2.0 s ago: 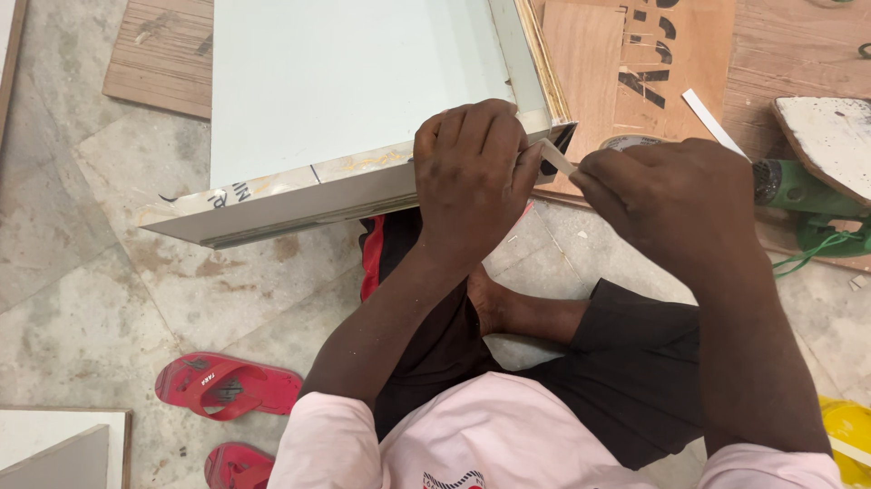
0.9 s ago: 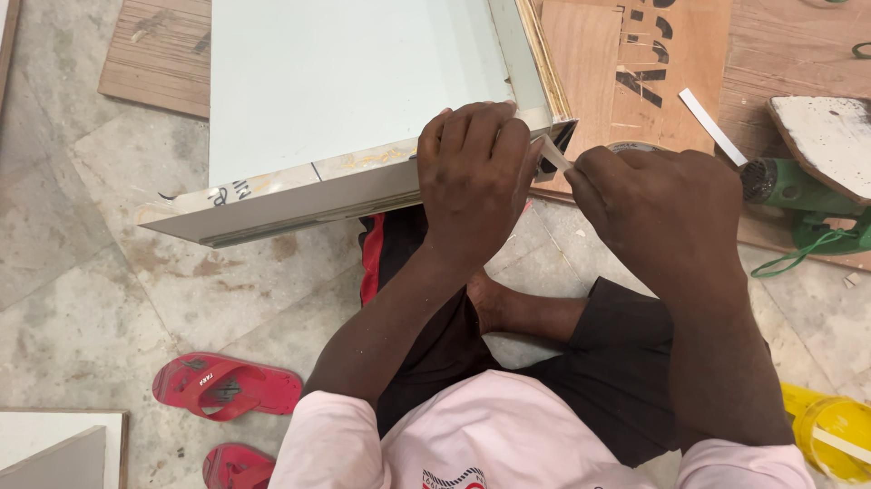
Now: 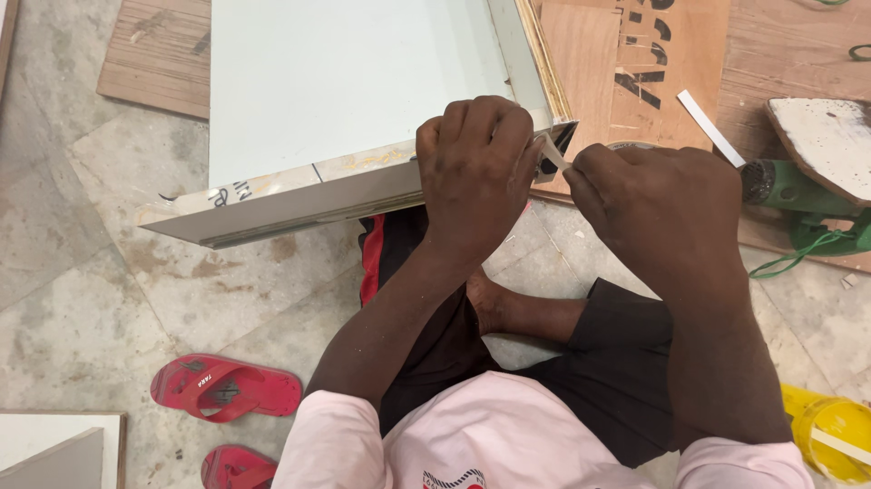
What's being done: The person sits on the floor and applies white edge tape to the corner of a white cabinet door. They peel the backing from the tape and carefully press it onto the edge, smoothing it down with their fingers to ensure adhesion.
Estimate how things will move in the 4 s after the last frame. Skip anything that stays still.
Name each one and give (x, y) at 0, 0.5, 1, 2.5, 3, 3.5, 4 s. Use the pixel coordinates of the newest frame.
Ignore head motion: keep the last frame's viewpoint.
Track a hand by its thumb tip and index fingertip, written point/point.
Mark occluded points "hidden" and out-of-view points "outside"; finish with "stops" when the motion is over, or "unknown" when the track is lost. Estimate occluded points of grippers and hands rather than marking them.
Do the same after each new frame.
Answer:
left hand: (541, 140)/(524, 131) (548, 139)/(529, 94) (540, 134)/(520, 134) (547, 133)/(526, 125) (544, 126)/(523, 114) (544, 140)/(525, 107) (530, 139)/(528, 97)
right hand: (566, 171)/(599, 187) (567, 171)/(599, 183) (563, 177)/(594, 190) (575, 172)/(609, 187) (556, 177)/(584, 195) (552, 182)/(583, 193) (577, 173)/(607, 182)

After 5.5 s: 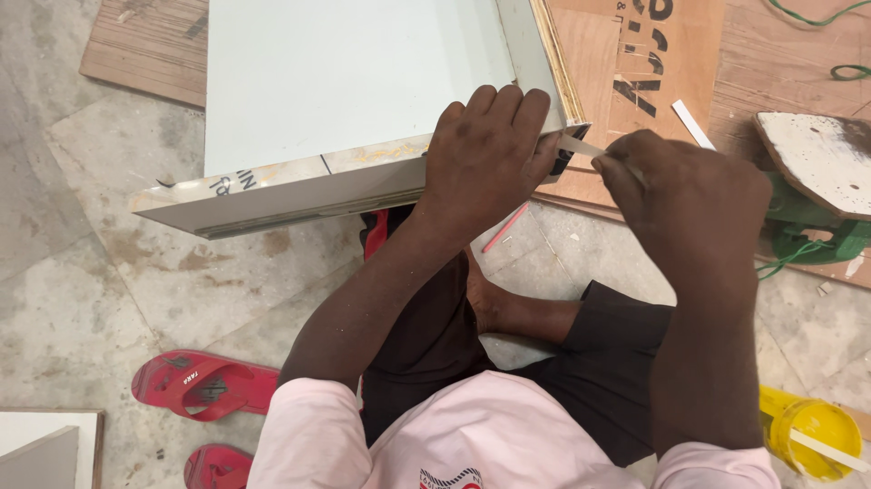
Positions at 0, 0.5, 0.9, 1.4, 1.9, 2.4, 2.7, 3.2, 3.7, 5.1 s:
roll of masking tape: hidden hidden hidden (606, 90) (595, 87) (602, 67) (612, 73) (603, 92) (598, 124) (571, 83)
left hand: (556, 137)/(533, 110) (574, 157)/(581, 70) (579, 145)/(571, 92) (577, 145)/(573, 92) (577, 147)/(573, 92) (556, 142)/(569, 114) (545, 136)/(572, 108) (553, 146)/(578, 105) (552, 146)/(569, 110) (535, 146)/(555, 55)
right hand: (599, 161)/(622, 158) (596, 135)/(624, 139) (593, 134)/(618, 135) (588, 118)/(601, 109) (575, 106)/(589, 81) (577, 93)/(580, 72) (575, 96)/(576, 88) (576, 97)/(575, 91) (573, 100)/(572, 96) (572, 90)/(563, 63)

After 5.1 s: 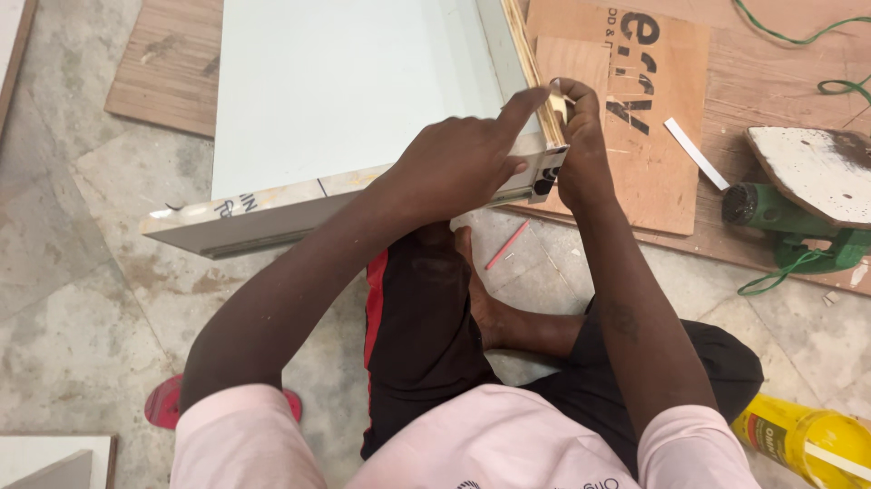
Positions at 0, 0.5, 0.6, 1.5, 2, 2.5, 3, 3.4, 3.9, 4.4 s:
roll of masking tape: (559, 109) (559, 110) (560, 111) (578, 239) (598, 249) (619, 184) (611, 153) stops
left hand: (524, 170)/(538, 86) (509, 170)/(544, 84) (521, 169)/(541, 84) (561, 265)/(549, 228) (529, 236)/(516, 234) (524, 202)/(517, 191) (520, 180)/(505, 189) (513, 178)/(498, 186) (509, 179)/(493, 191) (503, 180)/(488, 191)
right hand: (560, 115)/(551, 91) (572, 112)/(550, 94) (551, 118)/(559, 89) (563, 276)/(555, 241) (579, 267)/(599, 216) (565, 211)/(572, 183) (560, 181)/(570, 158) stops

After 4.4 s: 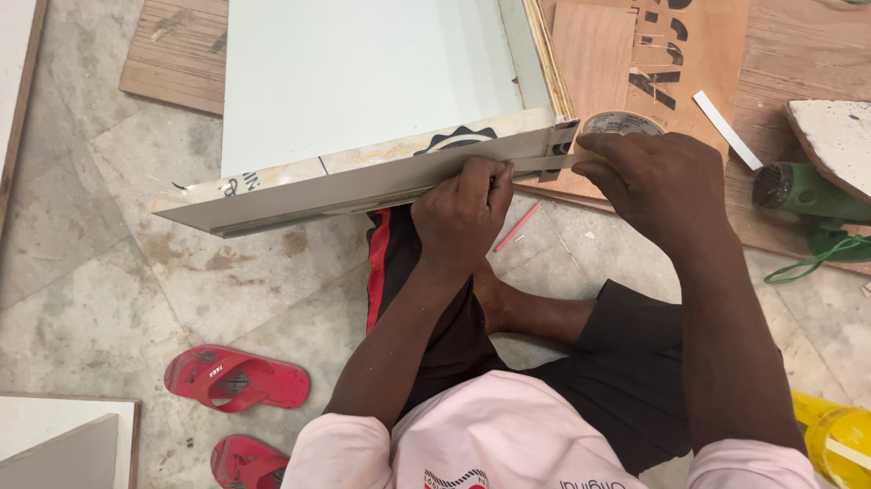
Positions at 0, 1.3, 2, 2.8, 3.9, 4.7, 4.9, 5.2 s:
roll of masking tape: (622, 136) (592, 107) (587, 105) (591, 111) (596, 119) (596, 122) (604, 128) (616, 145)
left hand: (509, 167)/(492, 179) (534, 175)/(497, 86) (525, 155)/(492, 123) (534, 153)/(512, 101) (550, 145)/(501, 120) (547, 147)/(505, 119) (527, 161)/(501, 116) (524, 160)/(507, 102)
right hand: (573, 166)/(586, 143) (569, 143)/(581, 124) (569, 142)/(580, 122) (573, 143)/(582, 128) (581, 149)/(583, 139) (581, 150)/(581, 141) (583, 157)/(587, 146) (579, 175)/(583, 169)

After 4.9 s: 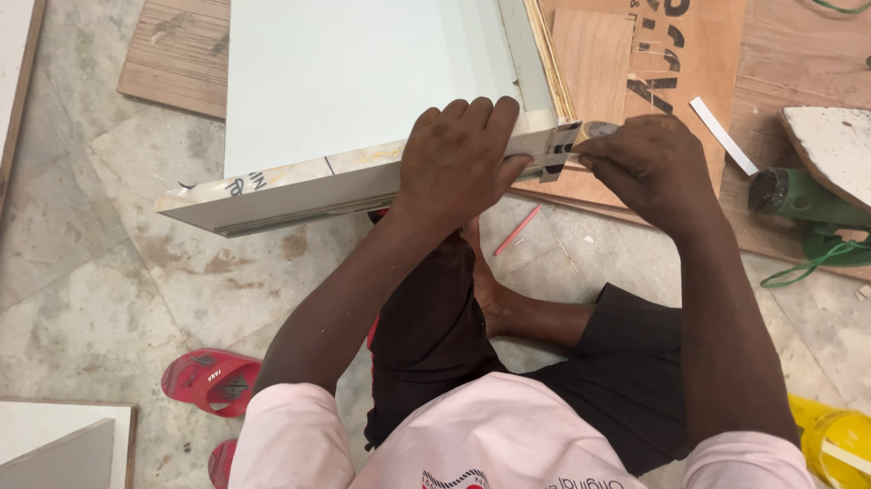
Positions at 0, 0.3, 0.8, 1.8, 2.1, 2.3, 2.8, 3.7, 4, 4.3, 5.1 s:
roll of masking tape: (600, 134) (613, 151) (613, 167) hidden hidden hidden hidden (560, 211) (560, 208) (563, 210) (607, 122)
left hand: (525, 166)/(500, 122) (523, 165)/(506, 109) (526, 168)/(523, 90) (536, 163)/(509, 163) (536, 158)/(519, 140) (533, 160)/(515, 130) (528, 157)/(515, 130) (529, 154)/(520, 120) (515, 151)/(525, 88) (528, 162)/(521, 97) (530, 161)/(518, 123)
right hand: (581, 162)/(584, 151) (576, 179)/(581, 174) (588, 189)/(591, 182) (584, 181)/(593, 178) (578, 188)/(586, 183) (567, 191)/(575, 185) (543, 198)/(557, 199) (534, 203)/(545, 194) (532, 195)/(543, 182) (536, 199)/(546, 187) (578, 141)/(590, 135)

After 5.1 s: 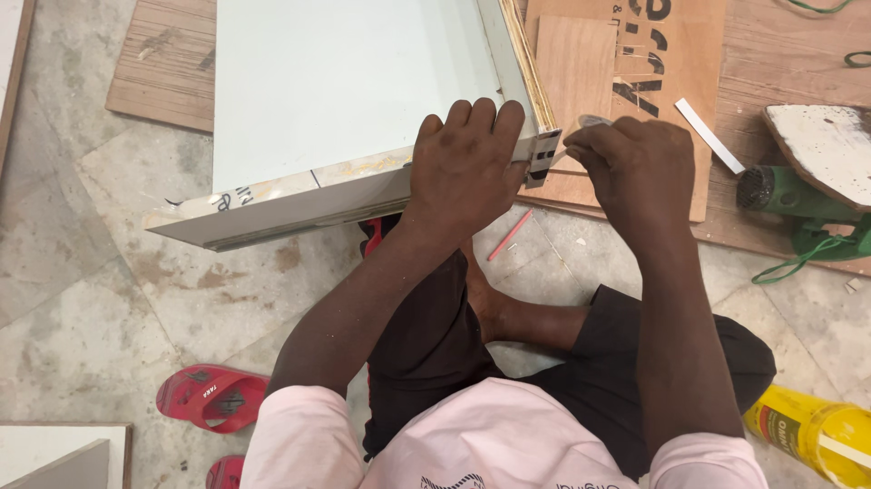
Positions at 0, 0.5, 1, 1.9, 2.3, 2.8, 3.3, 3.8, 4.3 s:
roll of masking tape: (593, 128) (563, 106) (567, 122) (579, 150) (572, 158) (563, 138) hidden hidden hidden
left hand: (518, 167)/(504, 130) (516, 167)/(506, 130) (507, 122)/(575, 93) (523, 173)/(555, 145) (527, 166)/(551, 141) (539, 179)/(588, 93) (528, 183)/(495, 135) (525, 174)/(494, 137) (513, 177)/(496, 132)
right hand: (565, 147)/(576, 140) (561, 133)/(558, 125) (550, 131)/(549, 112) (559, 135)/(554, 124) (558, 126)/(551, 120) (577, 118)/(564, 101) (567, 129)/(540, 110) (569, 134)/(536, 117) (546, 133)/(537, 117)

